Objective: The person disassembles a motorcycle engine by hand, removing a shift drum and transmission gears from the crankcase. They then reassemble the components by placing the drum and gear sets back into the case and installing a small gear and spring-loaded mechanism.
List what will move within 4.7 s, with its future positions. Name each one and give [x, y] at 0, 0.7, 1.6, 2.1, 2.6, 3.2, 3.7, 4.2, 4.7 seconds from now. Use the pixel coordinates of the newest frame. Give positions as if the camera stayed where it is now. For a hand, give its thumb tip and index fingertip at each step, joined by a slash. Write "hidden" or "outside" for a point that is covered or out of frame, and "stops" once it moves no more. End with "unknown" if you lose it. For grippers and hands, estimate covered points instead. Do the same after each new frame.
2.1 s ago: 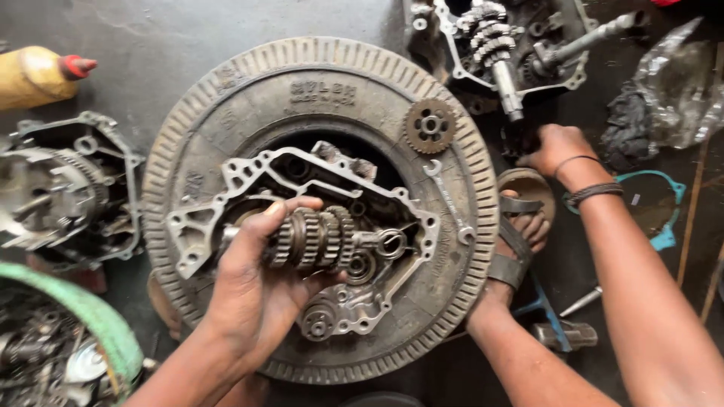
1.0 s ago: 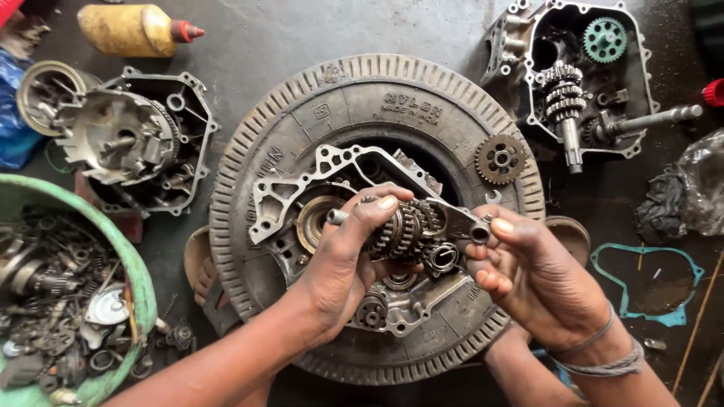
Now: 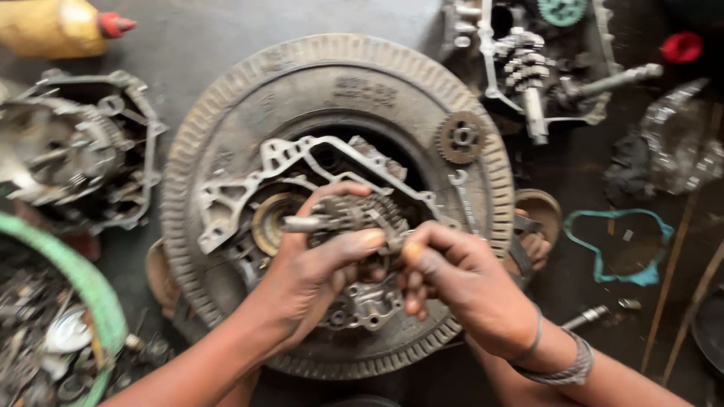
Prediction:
transmission gear shaft: [351, 219] [382, 235] [382, 259] [371, 253] [375, 233] [384, 235] [386, 241] [381, 247] [386, 248]
metal shift fork: [391, 237] [410, 260] [412, 283] hidden hidden hidden hidden hidden hidden
metal shift fork: hidden hidden [425, 249] [403, 247] [391, 275] [401, 273] [390, 282] [381, 287] hidden
left hand: [367, 236]/[366, 195] [396, 249]/[400, 214] [372, 227]/[409, 240] [387, 232]/[407, 248] [402, 231]/[402, 219] [408, 245]/[380, 226] [406, 257]/[382, 214] [398, 260]/[385, 225] [408, 267]/[386, 215]
right hand: [411, 245]/[399, 262] [518, 173]/[549, 165] [447, 278]/[439, 242] [405, 306]/[395, 274] [413, 298]/[415, 212] [409, 256]/[392, 233] [404, 268]/[389, 242] [398, 270]/[391, 236] [402, 286]/[389, 237]

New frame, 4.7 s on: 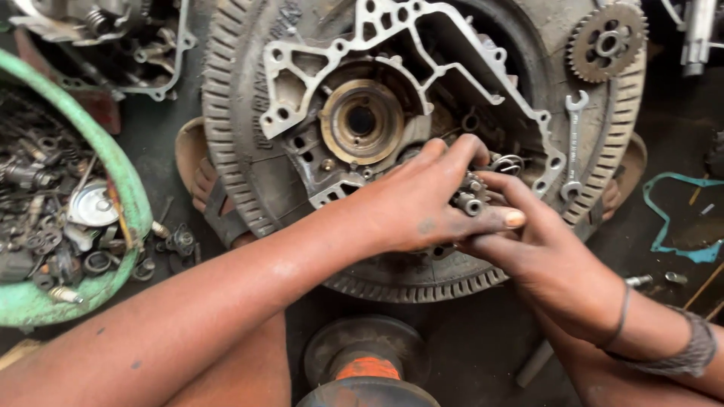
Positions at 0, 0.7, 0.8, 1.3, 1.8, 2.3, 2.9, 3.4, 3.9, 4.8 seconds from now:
transmission gear shaft: [471, 197] [484, 198] [483, 204] [473, 219] [468, 206] [465, 203] [459, 199] [449, 222] hidden hidden
cylindrical shift drum: [416, 252] [416, 252] [416, 252] [416, 252] [416, 252] [416, 252] [416, 252] [417, 235] [427, 269] [376, 215]
aluminium crankcase half: [407, 122] [407, 122] [407, 122] [407, 122] [407, 122] [407, 122] [407, 122] [407, 122] [407, 169] [384, 183]
left hand: [511, 227]/[479, 158] [501, 231]/[483, 160] [492, 240]/[480, 159] [471, 251]/[472, 143] [458, 234]/[453, 156] [440, 195]/[458, 156] [443, 163]/[464, 136] [399, 261]/[429, 209] [328, 294]/[354, 268] [351, 228]/[359, 213]
right hand: [477, 245]/[469, 185] [504, 259]/[505, 234] [512, 258]/[512, 230] [514, 251]/[511, 215] [500, 249]/[485, 209] [477, 242]/[476, 210] [458, 217]/[418, 205] [458, 213]/[450, 190] [459, 228]/[445, 202] [412, 217]/[391, 177]

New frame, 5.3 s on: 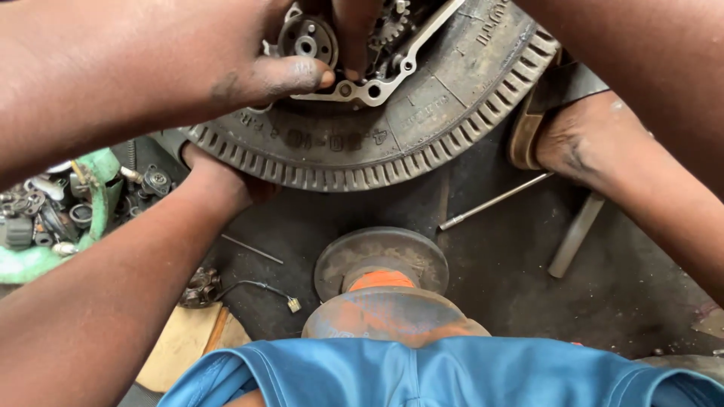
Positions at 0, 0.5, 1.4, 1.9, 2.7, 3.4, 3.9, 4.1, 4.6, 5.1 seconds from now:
transmission gear shaft: hidden [375, 14] outside outside hidden hidden outside outside outside outside
metal shift fork: hidden [372, 50] [372, 50] [372, 50] [415, 32] outside outside outside outside hidden
cylindrical shift drum: [308, 44] [319, 52] [354, 2] stops
aluminium crankcase half: [339, 40] outside outside stops
left hand: [209, 109]/[262, 100] [324, 82]/[303, 11] outside outside outside outside outside outside outside outside

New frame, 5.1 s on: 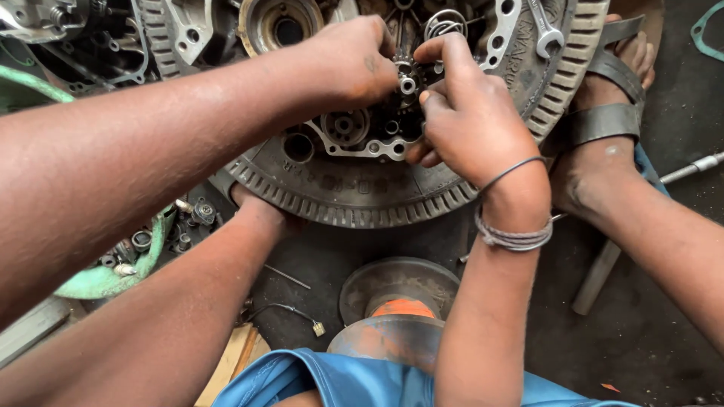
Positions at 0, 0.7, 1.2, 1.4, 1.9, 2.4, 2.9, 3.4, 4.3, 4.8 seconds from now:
transmission gear shaft: [405, 84] [403, 95] [403, 108] [398, 96] [396, 51] stops
metal shift fork: [393, 124] [393, 124] [393, 124] [393, 124] [386, 115] [379, 105] [372, 95] [375, 91] [381, 83] [382, 80]
cylindrical shift drum: [344, 123] [344, 123] [344, 123] [344, 123] [380, 90] [357, 80] [335, 99] stops
aluminium crankcase half: [339, 47] [339, 47] [339, 47] [339, 47] [358, 76] [334, 49] [333, 9] stops
left hand: [389, 77]/[383, 58] [420, 65]/[390, 70] [436, 82]/[404, 83] [354, 88]/[356, 92] [262, 163]/[296, 167] [280, 96]/[299, 95] [320, 131]/[351, 75] [324, 128]/[338, 65] [358, 110]/[335, 58] [332, 107]/[349, 48]
right hand: [432, 95]/[418, 61] [423, 96]/[424, 67] [435, 104]/[416, 71] [452, 107]/[420, 100] [427, 140]/[394, 136] [412, 123]/[390, 88] [406, 122]/[375, 91] [395, 132]/[367, 92] [395, 119]/[375, 78] [390, 122]/[367, 79]

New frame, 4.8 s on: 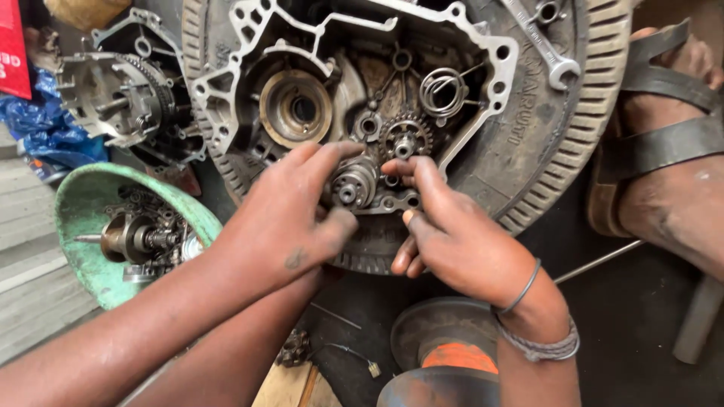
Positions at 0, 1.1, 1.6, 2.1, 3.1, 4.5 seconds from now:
left hand: [345, 212]/[356, 151] [334, 215]/[376, 158] [349, 219]/[380, 150] [347, 225]/[367, 159] [357, 219]/[361, 149] [358, 211]/[362, 153]
right hand: [408, 213]/[382, 168] [421, 218]/[398, 184] [420, 209]/[395, 182] [608, 145]/[597, 116] [412, 214]/[388, 198] [586, 25]/outside

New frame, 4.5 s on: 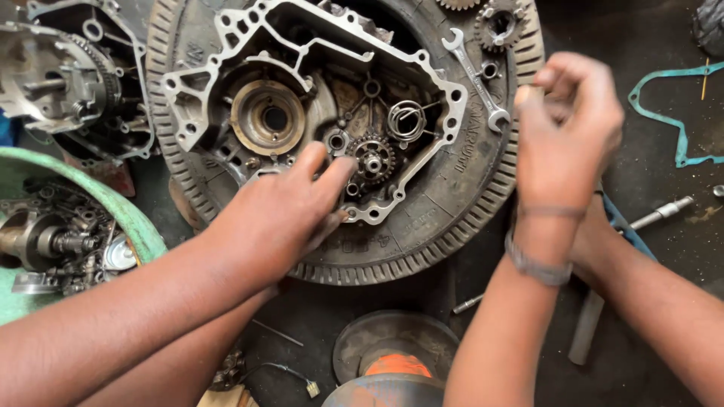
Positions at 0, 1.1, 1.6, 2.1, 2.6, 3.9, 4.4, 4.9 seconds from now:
metal shift fork: [490, 64] [507, 136] [431, 199] [396, 166] [392, 201] [367, 177] [381, 183] [392, 193]
small steel gear: [499, 25] [536, 90] [459, 152] [413, 145] [399, 145] [401, 161] [391, 160] [389, 154]
left hand: [336, 217]/[345, 165] [348, 194]/[332, 161] [383, 204]/[400, 147] [386, 193]/[371, 139] [360, 179]/[351, 127] [366, 202]/[368, 135] [363, 185]/[370, 119] [375, 169]/[371, 125]
right hand: [521, 92]/[539, 70] [541, 102]/[524, 43] [484, 183]/[457, 107] [417, 176]/[406, 95] [435, 154]/[408, 102] [415, 143]/[401, 125] [396, 153]/[385, 131] [401, 158]/[382, 127]

